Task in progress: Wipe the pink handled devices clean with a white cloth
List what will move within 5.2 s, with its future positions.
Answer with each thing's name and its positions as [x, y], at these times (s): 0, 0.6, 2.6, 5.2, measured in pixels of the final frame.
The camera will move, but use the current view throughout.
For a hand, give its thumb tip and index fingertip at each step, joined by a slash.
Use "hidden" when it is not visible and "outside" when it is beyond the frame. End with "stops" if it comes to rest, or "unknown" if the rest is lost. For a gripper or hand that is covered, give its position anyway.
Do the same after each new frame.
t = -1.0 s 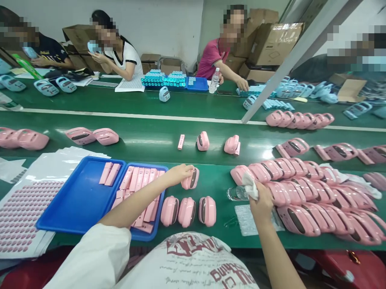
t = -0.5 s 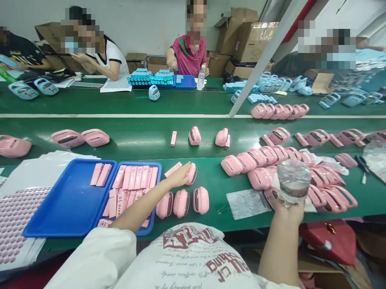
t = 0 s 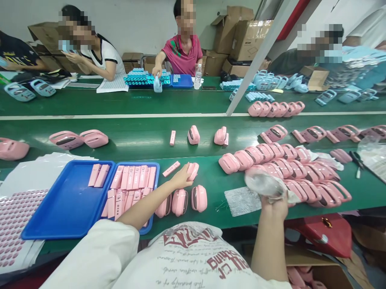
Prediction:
white cloth: [288, 195] [235, 178] [190, 196] [203, 183]
clear plastic bottle: [265, 185] [232, 186] stops
pink handled device: [191, 171] [181, 186] hidden hidden
left hand: [191, 184]/[191, 180] [172, 189]/[184, 174] unknown
right hand: [284, 188]/[279, 183] [239, 181]/[238, 174] [184, 203]/[173, 192] [207, 183]/[200, 178]

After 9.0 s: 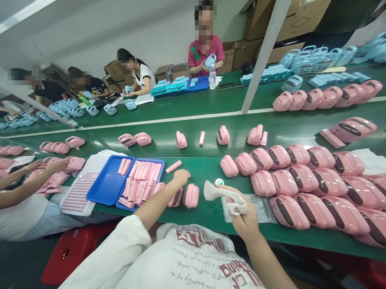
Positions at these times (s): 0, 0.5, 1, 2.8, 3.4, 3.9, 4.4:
white cloth: [223, 197] [258, 207] [222, 181] [233, 187] [233, 193] hidden hidden
clear plastic bottle: [218, 187] [218, 187] [218, 187] hidden [223, 194] hidden hidden
pink handled device: [143, 139] [143, 139] [143, 139] [143, 139] [143, 139] [172, 148] [192, 174]
pink stick-shaped microphone: hidden hidden [170, 169] [170, 146] [182, 144] stops
left hand: [187, 177]/[186, 176] [194, 179]/[191, 178] [179, 167]/[184, 175] [182, 151]/[180, 149] [156, 139]/[153, 134] [167, 151]/[171, 149] [191, 177]/[199, 176]
right hand: [227, 201]/[218, 191] [258, 206]/[254, 200] [221, 180]/[221, 185] [242, 190]/[239, 202] [230, 193]/[236, 190] unknown

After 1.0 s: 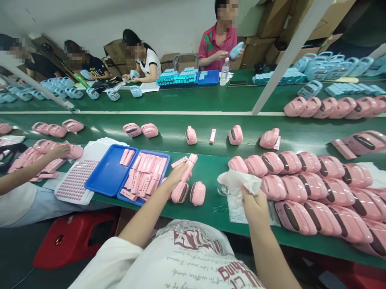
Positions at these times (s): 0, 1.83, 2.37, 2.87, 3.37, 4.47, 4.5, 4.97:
white cloth: [239, 182] [245, 188] [242, 195] hidden hidden [185, 165] [187, 162] [182, 171]
clear plastic bottle: [224, 188] hidden [230, 193] hidden hidden [236, 189] stops
pink handled device: [150, 130] [150, 130] [150, 130] [178, 141] [199, 170] [169, 162] [167, 162] [159, 163]
pink stick-shaped microphone: [189, 166] [179, 141] [192, 140] stops
left hand: [188, 163]/[192, 171] [188, 147]/[185, 144] [161, 131]/[158, 125] [174, 145]/[178, 144] [198, 174]/[205, 173] [177, 159]/[185, 151] [175, 159]/[183, 151] [166, 161]/[175, 157]
right hand: [240, 182]/[235, 186] [257, 193]/[250, 204] [240, 194]/[246, 192] unknown

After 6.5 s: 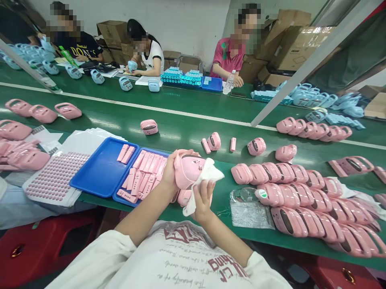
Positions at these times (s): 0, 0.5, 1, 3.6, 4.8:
white cloth: [206, 178] [218, 185] [221, 166] [196, 163] [204, 153]
pink handled device: [189, 170] [195, 172] [199, 181] [207, 136] [207, 136]
pink stick-shaped microphone: hidden hidden hidden [185, 170] [195, 174]
left hand: [181, 150]/[191, 153] [184, 158]/[193, 158] [197, 171]/[197, 164] [192, 175]/[182, 156] [193, 161]/[200, 173]
right hand: [188, 203]/[195, 188] [215, 175]/[204, 169] [213, 164]/[210, 163] [200, 179]/[193, 169] [195, 170]/[195, 151]

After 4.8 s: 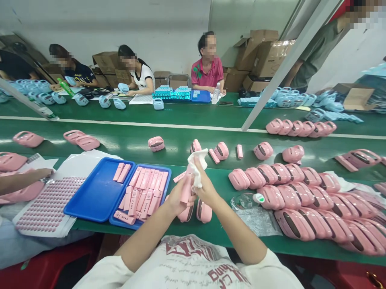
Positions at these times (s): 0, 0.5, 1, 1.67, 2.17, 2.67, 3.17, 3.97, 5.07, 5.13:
white cloth: [197, 164] [198, 171] [267, 197] [275, 200] [270, 199] [265, 197] [259, 195] [203, 185] [227, 201] [226, 196]
pink handled device: [156, 144] [156, 144] [156, 144] [161, 141] [165, 156] [183, 173] [182, 181] [183, 183] [192, 193] [193, 193]
pink stick-shaped microphone: [188, 186] [189, 177] [184, 155] [197, 152] stops
left hand: [188, 173]/[196, 185] [186, 170]/[197, 179] [187, 161]/[184, 159] [166, 146]/[164, 139] [168, 155]/[167, 157] [181, 169]/[182, 165] [179, 174]/[182, 168] [187, 171]/[190, 164] [179, 176]/[191, 174] [181, 178]/[194, 173]
right hand: [190, 182]/[189, 163] [192, 186]/[191, 168] [285, 202]/[276, 207] [271, 204]/[277, 203] unknown

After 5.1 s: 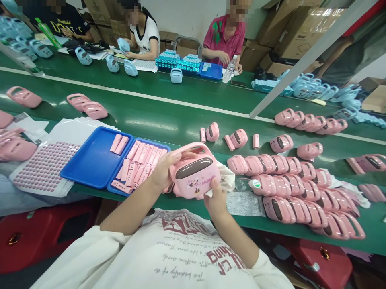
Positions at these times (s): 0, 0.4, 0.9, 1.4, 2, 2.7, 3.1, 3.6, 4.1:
white cloth: [226, 178] [218, 166] [200, 164] [213, 157] [193, 147] [198, 132] [174, 154] [213, 149] [193, 169]
pink handled device: [195, 172] [194, 166] [192, 168] [190, 169] [184, 160] [190, 131] stops
pink stick-shaped microphone: hidden hidden hidden hidden [159, 157] [157, 153] [164, 158] [179, 167] [186, 166]
right hand: [212, 177]/[210, 164] [212, 160]/[203, 157] [186, 186]/[178, 178] [205, 155]/[196, 155] [186, 152]/[187, 149] [195, 125]/[194, 129] [168, 171]/[157, 160] [232, 143]/[222, 143] [192, 186]/[188, 176]

